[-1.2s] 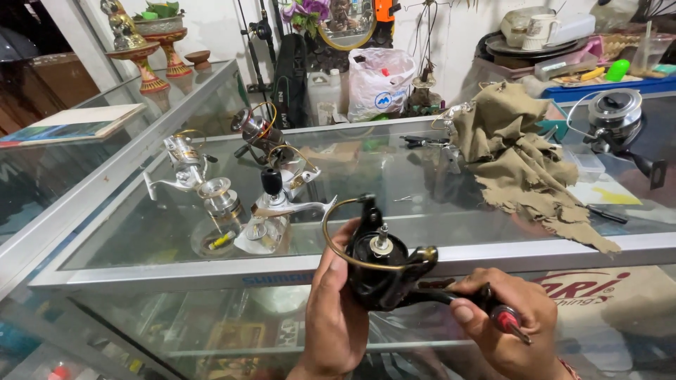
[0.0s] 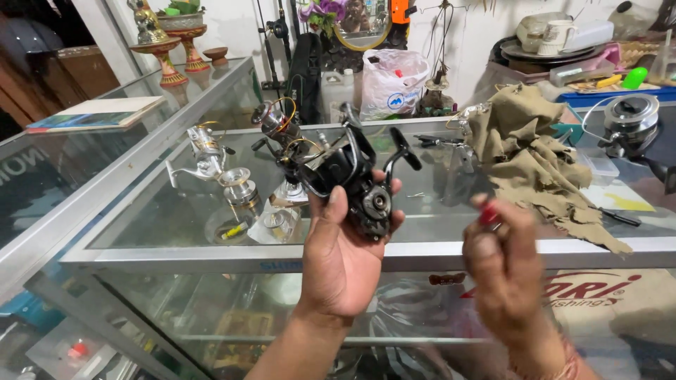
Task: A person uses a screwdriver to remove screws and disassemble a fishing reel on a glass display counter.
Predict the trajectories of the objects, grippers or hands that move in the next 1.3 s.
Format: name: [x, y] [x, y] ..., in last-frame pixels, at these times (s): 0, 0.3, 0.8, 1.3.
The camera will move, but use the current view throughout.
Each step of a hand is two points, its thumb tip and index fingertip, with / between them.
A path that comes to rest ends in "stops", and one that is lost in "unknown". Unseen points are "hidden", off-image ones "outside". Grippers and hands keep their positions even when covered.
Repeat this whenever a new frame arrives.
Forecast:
black spinning fishing reel: [354, 182] [352, 183] [378, 220] [370, 254]
red-handled screwdriver: [488, 215] [416, 279] [479, 212] [494, 290]
left hand: [345, 193]/[346, 172] [321, 193]/[358, 174] [349, 205]/[399, 209] [346, 263]/[346, 214]
right hand: [496, 228]/[484, 211] [421, 301]/[417, 270] [446, 243]/[438, 227] [438, 291]/[430, 273]

